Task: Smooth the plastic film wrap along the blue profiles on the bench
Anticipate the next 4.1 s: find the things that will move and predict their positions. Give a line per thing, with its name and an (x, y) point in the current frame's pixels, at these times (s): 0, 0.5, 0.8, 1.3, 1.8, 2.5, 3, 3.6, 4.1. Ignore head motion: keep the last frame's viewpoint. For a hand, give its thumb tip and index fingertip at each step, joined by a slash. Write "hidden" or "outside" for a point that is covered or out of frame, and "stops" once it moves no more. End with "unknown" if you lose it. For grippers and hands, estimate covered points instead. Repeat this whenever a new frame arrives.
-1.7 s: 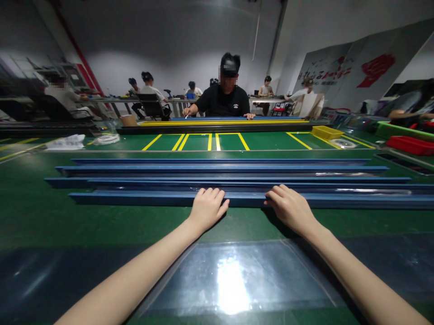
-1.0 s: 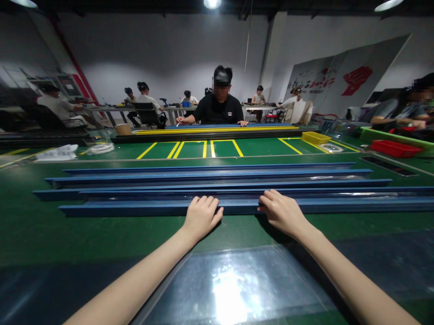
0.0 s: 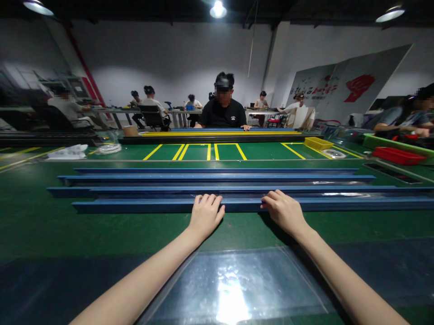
long blue film-wrapped channel profile: (246, 202) (246, 202) (246, 200) (245, 202) (244, 207) (244, 214) (243, 221) (241, 226) (233, 225)
left hand: (223, 206)/(222, 200) (224, 206)/(221, 201) (224, 206)/(221, 201) (222, 207)/(219, 205) (215, 218)/(219, 207) (205, 222)/(199, 215) (206, 229)/(198, 225) (207, 235)/(200, 224) (200, 233)/(195, 223)
right hand: (264, 203)/(266, 207) (265, 203)/(267, 207) (264, 205)/(264, 207) (259, 203)/(257, 205) (261, 210)/(259, 212) (274, 219)/(273, 220) (282, 229)/(280, 229) (283, 236)/(282, 232) (240, 233)/(243, 232)

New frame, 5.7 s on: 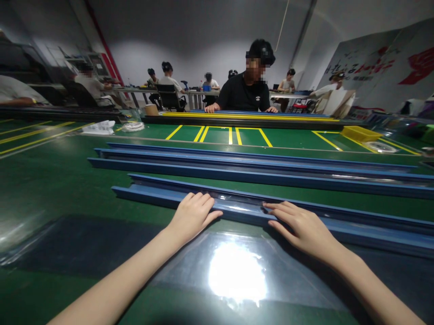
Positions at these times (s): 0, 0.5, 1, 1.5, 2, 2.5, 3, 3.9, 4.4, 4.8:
long blue film-wrapped channel profile: (258, 212) (257, 212) (258, 211) (257, 212) (257, 212) (257, 212) (257, 212) (248, 210) (239, 207) (236, 213)
left hand: (221, 213)/(210, 211) (221, 212)/(210, 210) (221, 212)/(214, 205) (221, 212)/(215, 204) (221, 213)/(214, 205) (221, 212)/(215, 204) (221, 213)/(215, 205) (212, 212)/(201, 204) (210, 211)/(203, 204) (208, 216)/(201, 211)
right hand: (272, 223)/(265, 216) (272, 222)/(266, 216) (272, 223)/(266, 217) (271, 223)/(266, 216) (272, 222)/(266, 215) (272, 222)/(266, 216) (272, 223)/(265, 216) (266, 221)/(260, 213) (223, 214)/(226, 214) (217, 217)/(223, 221)

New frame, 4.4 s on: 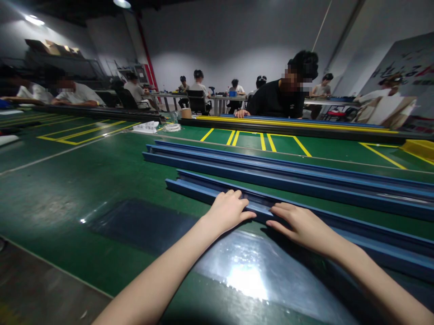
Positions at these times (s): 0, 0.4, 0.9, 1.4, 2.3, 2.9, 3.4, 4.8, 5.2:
long blue film-wrapped channel profile: (288, 217) (286, 222) (284, 222) (283, 223) (285, 224) (295, 226) (307, 228) (303, 224) (303, 223)
left hand: (255, 216)/(245, 208) (255, 221)/(244, 214) (250, 221)/(240, 212) (229, 200)/(224, 207) (223, 195)/(218, 203) (222, 190)/(217, 202) (228, 194)/(223, 204) (211, 188)/(209, 196) (210, 188)/(207, 196)
right hand: (270, 221)/(270, 221) (265, 223)/(268, 228) (264, 225)/(266, 230) (263, 226)/(265, 230) (243, 222)/(248, 222) (236, 217)/(245, 222) (253, 220)/(261, 228) (235, 212)/(241, 216) (233, 211)/(239, 215)

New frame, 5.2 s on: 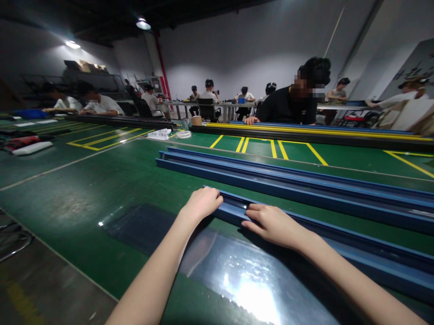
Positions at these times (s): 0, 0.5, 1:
left hand: (219, 197)/(217, 204) (211, 194)/(208, 200) (209, 194)/(207, 200)

